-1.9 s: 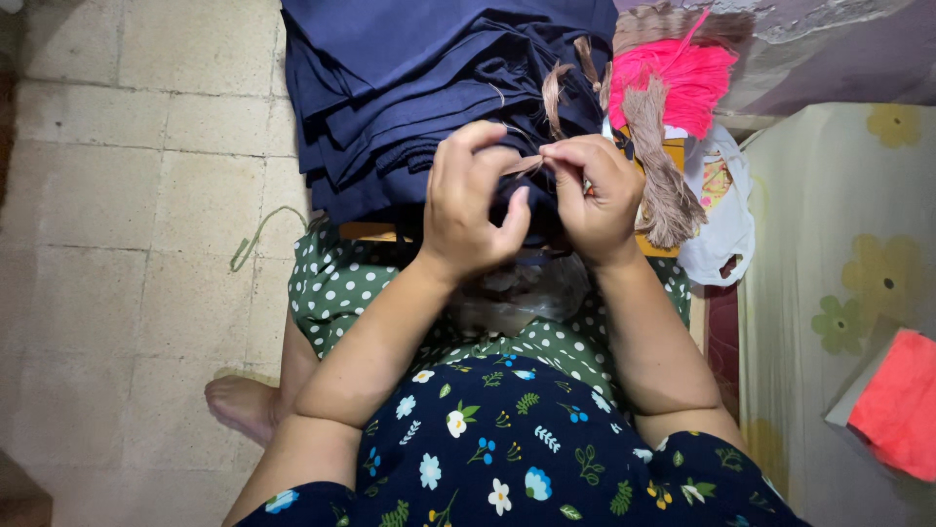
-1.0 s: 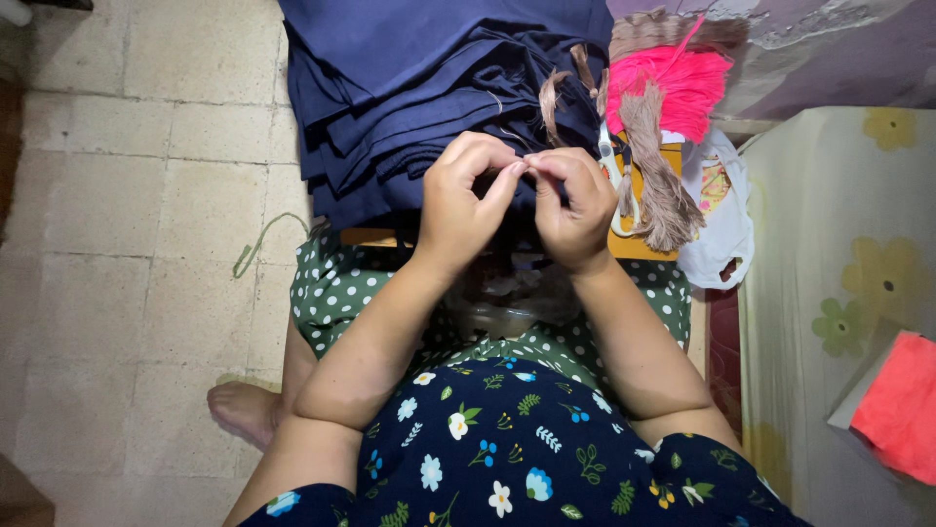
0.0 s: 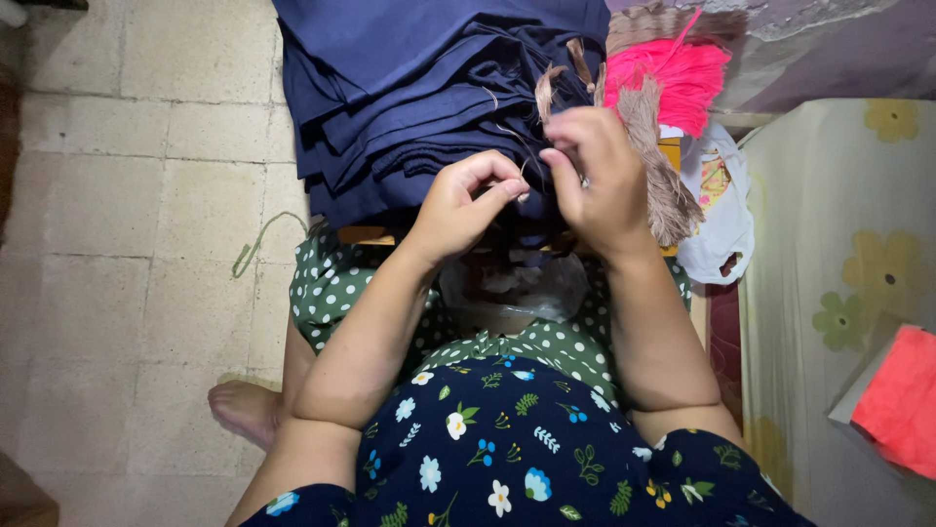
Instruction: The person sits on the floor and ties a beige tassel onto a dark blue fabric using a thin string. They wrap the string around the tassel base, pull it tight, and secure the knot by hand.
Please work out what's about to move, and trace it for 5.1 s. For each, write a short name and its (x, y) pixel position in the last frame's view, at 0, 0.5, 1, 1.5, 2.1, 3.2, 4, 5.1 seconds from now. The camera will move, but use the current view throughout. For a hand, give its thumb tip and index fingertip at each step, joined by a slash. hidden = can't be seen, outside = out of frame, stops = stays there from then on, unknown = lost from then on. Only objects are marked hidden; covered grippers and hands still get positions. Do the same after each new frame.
thin beige string: (526, 162) (521, 165) hidden hidden (524, 184) (520, 185) hidden hidden
left hand: (521, 185)/(525, 191) (517, 175)/(514, 185) (522, 185)/(523, 192) (518, 183)/(517, 192) (521, 186)/(517, 197) (501, 163)/(506, 182) (513, 183)/(519, 185) (506, 177)/(508, 186)
right hand: (550, 140)/(548, 133) (522, 181)/(527, 179) (532, 174)/(530, 183) (521, 190)/(518, 182) (528, 179)/(536, 179) (540, 174)/(543, 185) (525, 173)/(524, 174) (517, 172)/(516, 180)

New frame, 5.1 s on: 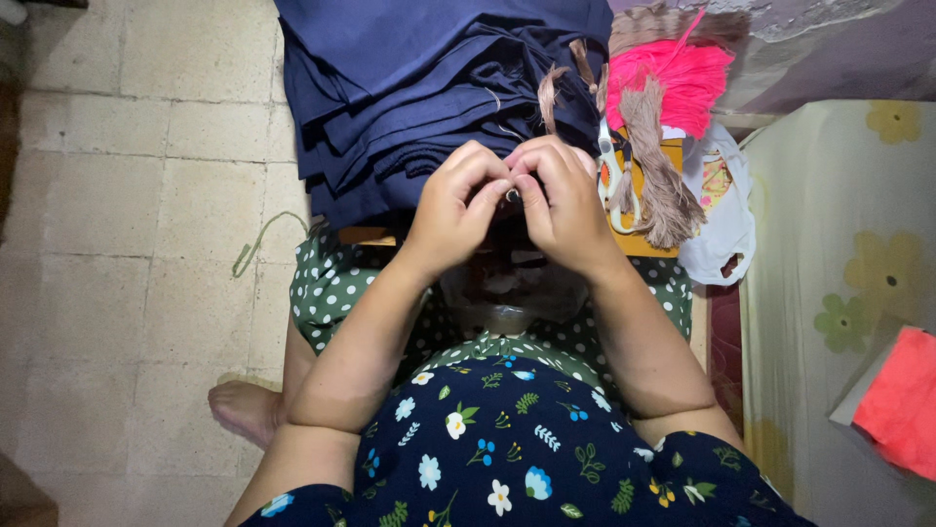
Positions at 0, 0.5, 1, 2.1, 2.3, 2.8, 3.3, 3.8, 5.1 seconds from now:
beige tassel: (512, 193) (518, 200) (514, 194) (526, 174) (539, 175) (521, 183) (596, 171) (551, 188) (495, 195)
dark blue fabric strap: hidden (521, 208) hidden hidden hidden hidden (531, 180) hidden hidden
thin beige string: hidden hidden (522, 178) (541, 162) (558, 156) hidden hidden hidden hidden
left hand: (508, 175)/(510, 184) (511, 186)/(511, 194) (511, 184)/(510, 194) (507, 166)/(512, 150) (519, 188)/(525, 171) (509, 175)/(518, 194) (512, 179)/(512, 185) (523, 189)/(526, 177) (513, 198)/(512, 189)
right hand: (519, 170)/(518, 179) (518, 179)/(529, 183) (533, 163)/(530, 169) (553, 151)/(550, 154) (576, 143)/(570, 146) (527, 182)/(529, 181) (582, 165)/(585, 157) (567, 195)/(557, 165) (511, 214)/(511, 168)

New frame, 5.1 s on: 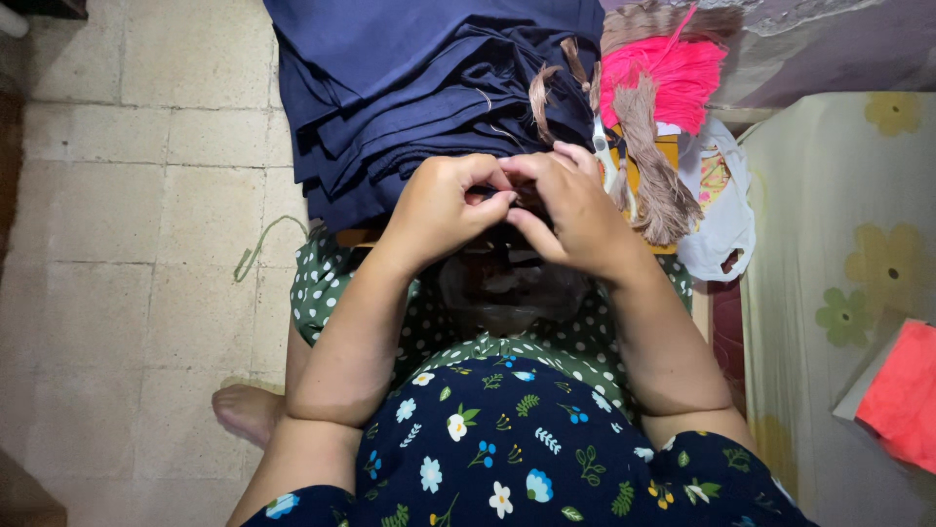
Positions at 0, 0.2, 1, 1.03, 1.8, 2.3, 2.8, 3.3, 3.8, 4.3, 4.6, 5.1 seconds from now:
beige tassel: (490, 196) hidden hidden hidden (487, 187) (510, 174) (531, 162) (504, 191) (477, 229) hidden hidden hidden
dark blue fabric strap: hidden hidden hidden hidden hidden hidden hidden hidden (501, 170) (502, 164) (505, 173) (507, 201)
left hand: (508, 198)/(507, 190) (504, 200)/(507, 195) (512, 185)/(513, 181) (511, 185)/(511, 183) (514, 188)/(514, 178) (510, 187)/(505, 186) (515, 160)/(506, 115) (503, 161)/(522, 169) (494, 168)/(509, 190) (495, 179)/(503, 210) (495, 187)/(508, 209) (494, 180)/(499, 203)
right hand: (506, 215)/(505, 169) (518, 201)/(521, 199) (511, 187)/(500, 155) (514, 186)/(502, 163) (517, 192)/(516, 178) (507, 198)/(505, 160) (527, 171)/(522, 174) (496, 206)/(508, 197) (509, 149)/(504, 147) (520, 141)/(509, 143) (515, 181)/(495, 154) (515, 179)/(506, 176)

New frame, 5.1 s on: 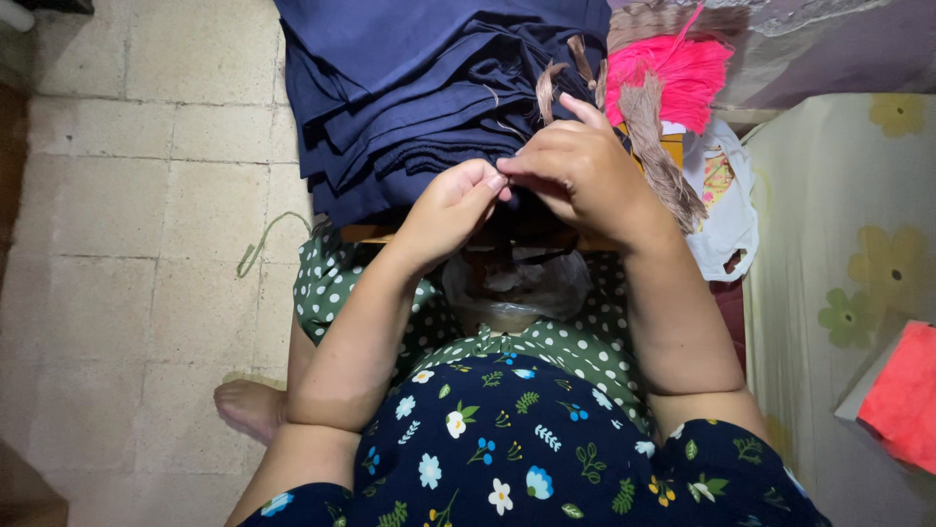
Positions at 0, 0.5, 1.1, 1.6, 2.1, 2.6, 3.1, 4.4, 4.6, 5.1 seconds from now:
beige tassel: hidden hidden (510, 185) (514, 182) (512, 185) (496, 174) (481, 164) (494, 166) (496, 163) (503, 180)
dark blue fabric strap: (510, 198) (508, 205) (511, 203) (518, 205) (511, 208) (510, 208) (491, 154) (511, 146) stops
left hand: (498, 176)/(503, 200) (501, 183)/(501, 202) (507, 187)/(495, 204) (505, 187)/(504, 188) (510, 185)/(512, 200) (506, 179)/(500, 199) (478, 169)/(479, 183) (496, 168)/(498, 169) (482, 164)/(494, 175) (499, 172)/(500, 187)
right hand: (519, 176)/(510, 173) (509, 184)/(507, 181) (525, 181)/(510, 145) (520, 180)/(513, 171) (524, 177)/(517, 176) (518, 187)/(515, 183) (540, 117)/(535, 114) (513, 154)/(508, 144) (515, 150)/(511, 148) (518, 147)/(512, 145)

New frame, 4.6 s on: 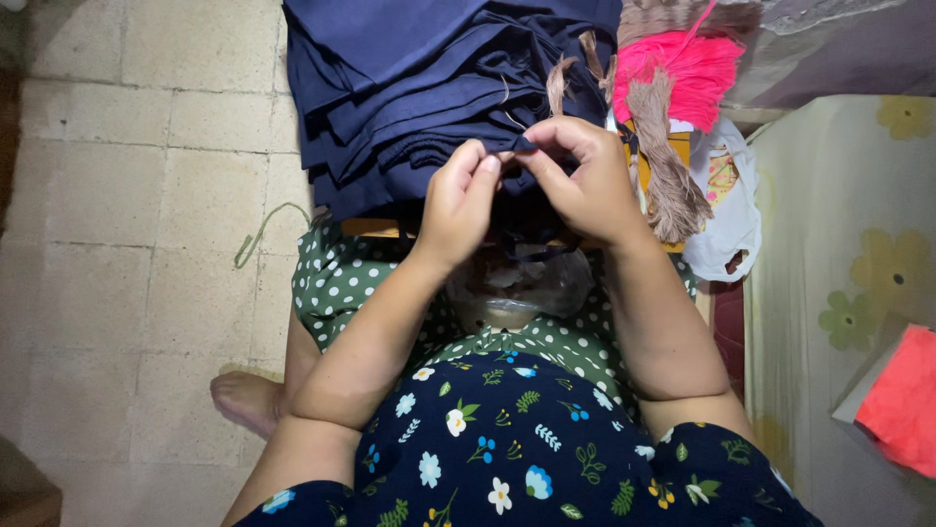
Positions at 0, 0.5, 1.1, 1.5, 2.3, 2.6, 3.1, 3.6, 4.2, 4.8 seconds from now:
beige tassel: (503, 158) (510, 175) hidden hidden (500, 169) (485, 154) (525, 182) (523, 180) (497, 155) (484, 140)
dark blue fabric strap: (524, 146) (521, 146) (507, 184) (508, 200) (512, 160) (498, 153) (531, 191) (519, 180) (506, 168) (489, 158)
thin beige string: (506, 88) (506, 88) (506, 88) (506, 88) (498, 92) (529, 105) (511, 162) (515, 170) (504, 164) (495, 158)
left hand: (489, 158)/(501, 170) (505, 167)/(507, 182) (498, 169)/(498, 181) (507, 174)/(505, 191) (496, 173)/(493, 185) (483, 155)/(482, 169) (520, 187)/(510, 198) (514, 187)/(509, 193) (491, 156)/(498, 161) (477, 141)/(486, 145)
right hand: (524, 145)/(520, 143) (526, 142)/(520, 139) (503, 170)/(499, 160) (509, 171)/(507, 175) (497, 96)/(502, 88) (535, 104)/(533, 107) (513, 152)/(508, 149) (511, 161)/(514, 168) (492, 179)/(508, 157) (498, 169)/(515, 147)

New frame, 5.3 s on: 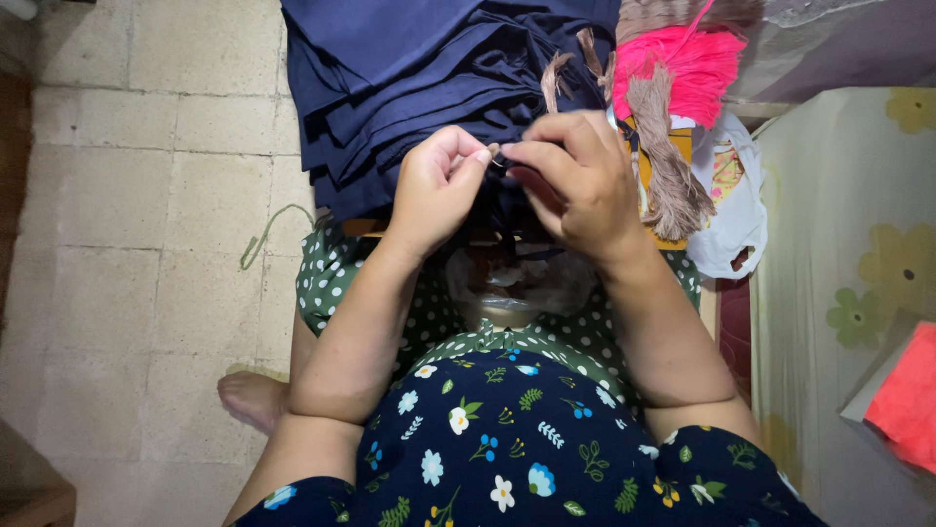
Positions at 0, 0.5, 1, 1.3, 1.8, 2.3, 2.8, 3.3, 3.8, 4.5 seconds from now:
beige tassel: (493, 151) (497, 161) (497, 151) (495, 148) (513, 177) (510, 160) (508, 167) (497, 147) stops
dark blue fabric strap: (497, 167) (497, 170) (497, 173) (498, 170) (509, 169) (521, 168) (513, 184) (500, 164) (495, 176) (498, 162)
thin beige string: (499, 162) (498, 162) (497, 162) (495, 162) hidden hidden hidden (500, 157) (493, 123) (501, 155)
left hand: (481, 153)/(489, 158) (497, 166)/(492, 178) (491, 157)/(500, 160) (486, 154)/(494, 157) (496, 188)/(507, 176) (503, 161)/(492, 177) (499, 166)/(506, 171) (487, 149)/(496, 150) (493, 152)/(500, 154) (481, 149)/(489, 148)
right hand: (513, 167)/(508, 152) (512, 160)/(504, 163) (498, 165)/(499, 162) (510, 167)/(501, 170) (507, 160)/(510, 163) (541, 135)/(519, 124) (515, 165)/(511, 159) (500, 174)/(505, 167) (496, 159)/(505, 155) (492, 172)/(507, 148)

